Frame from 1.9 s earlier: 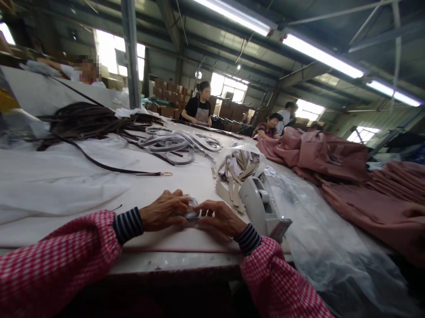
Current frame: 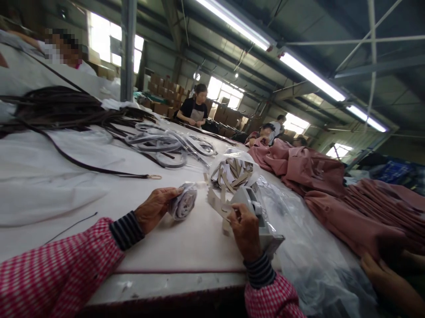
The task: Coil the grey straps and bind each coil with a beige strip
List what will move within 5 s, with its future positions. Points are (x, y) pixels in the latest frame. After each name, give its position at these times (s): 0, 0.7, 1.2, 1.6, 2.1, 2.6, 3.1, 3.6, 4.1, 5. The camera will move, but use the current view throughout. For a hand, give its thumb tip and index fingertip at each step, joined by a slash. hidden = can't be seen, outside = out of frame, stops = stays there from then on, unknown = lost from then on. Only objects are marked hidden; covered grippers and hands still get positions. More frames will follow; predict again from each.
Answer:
grey strap in clear sleeve: (183, 202) (183, 205) (183, 207) (182, 209) (180, 209) (181, 211) (181, 213) (182, 214) (179, 211) (177, 222)
beige paper strip: (224, 214) (196, 212) (203, 222) (198, 225) (199, 223) (194, 220) (195, 223) (191, 218) hidden hidden
right hand: (231, 212)/(228, 212) (201, 229)/(197, 232) (224, 242)/(212, 242) (215, 249)/(205, 243) (218, 251)/(206, 243) (205, 234)/(198, 234) (210, 234)/(198, 236) (204, 225)/(195, 232) (190, 238)/(185, 244) (190, 234)/(189, 229)

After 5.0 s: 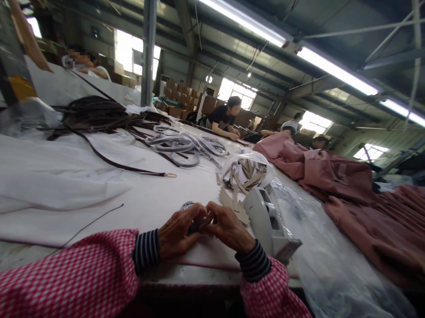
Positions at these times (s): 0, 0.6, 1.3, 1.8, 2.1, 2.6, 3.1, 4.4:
grey strap in clear sleeve: (192, 217) (199, 214) (200, 211) (200, 216) (201, 217) (203, 218) (201, 199) (198, 196)
beige paper strip: hidden hidden hidden (197, 237) (199, 233) (201, 233) (198, 203) (194, 199)
left hand: (204, 232)/(203, 224) (203, 234)/(203, 231) (204, 231)/(196, 231) (198, 236)/(198, 230) (200, 232)/(197, 230) (203, 231)/(198, 231) (199, 201)/(195, 206) (196, 197)/(193, 202)
right hand: (204, 229)/(204, 225) (202, 228)/(199, 233) (207, 231)/(198, 229) (199, 250)/(199, 232) (221, 247)/(216, 231) (303, 238)/(296, 243) (294, 232)/(296, 241) (232, 236)/(234, 249)

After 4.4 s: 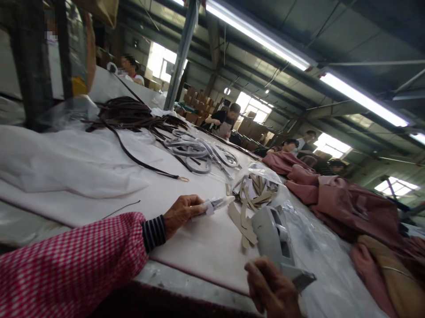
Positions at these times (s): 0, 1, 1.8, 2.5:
grey strap in clear sleeve: (212, 205) (215, 208) (214, 214) (212, 210)
beige paper strip: (209, 208) (210, 210) (212, 217) (212, 212)
left hand: (211, 206)/(206, 210) (210, 209)/(204, 207) (211, 218)/(210, 218) (208, 216)/(206, 216)
right hand: (244, 254)/(243, 269) (211, 218)/(212, 227) (207, 217)/(206, 216) (210, 212)/(210, 224)

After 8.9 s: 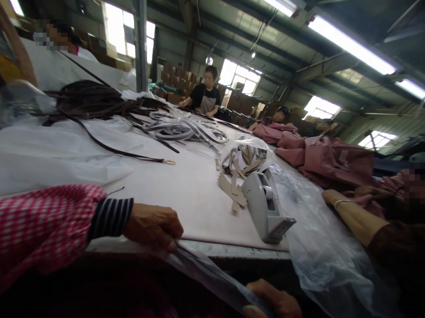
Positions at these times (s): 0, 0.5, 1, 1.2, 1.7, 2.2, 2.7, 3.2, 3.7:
grey strap in clear sleeve: (212, 276) (236, 271) (233, 236) (234, 240) (213, 220) (213, 210) (205, 174) (198, 187) (198, 179)
left hand: (177, 249)/(162, 245) (189, 287)/(195, 278) unknown

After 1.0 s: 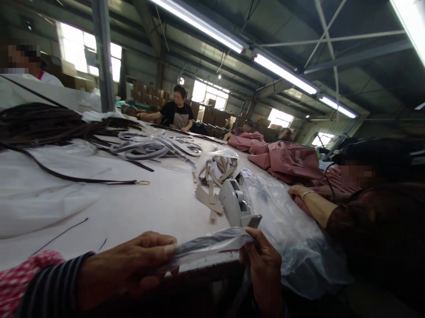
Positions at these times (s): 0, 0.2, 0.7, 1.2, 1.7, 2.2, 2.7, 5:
grey strap in clear sleeve: (209, 243) (206, 244) (186, 231) (184, 221) (174, 189) (169, 202) (167, 195) (170, 224)
right hand: (244, 235)/(240, 234) (231, 222)/(229, 227) (167, 269)/(162, 293) (191, 203)/(197, 209) (175, 196)/(169, 208) (172, 230)/(166, 231) (185, 191)/(186, 179) (179, 224)/(179, 223)

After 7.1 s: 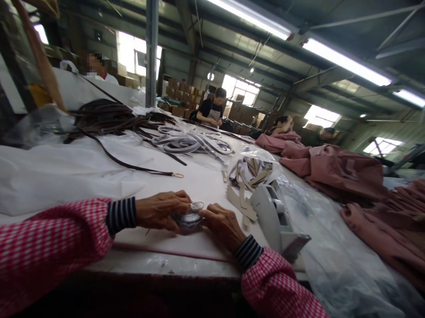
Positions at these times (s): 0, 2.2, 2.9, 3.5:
grey strap in clear sleeve: (189, 219) (184, 194) (183, 194) (186, 200)
left hand: (183, 229)/(188, 220) (185, 198)/(181, 200) (190, 177)/(188, 185) (193, 184)/(195, 190)
right hand: (200, 222)/(201, 220) (234, 198)/(232, 199) unknown

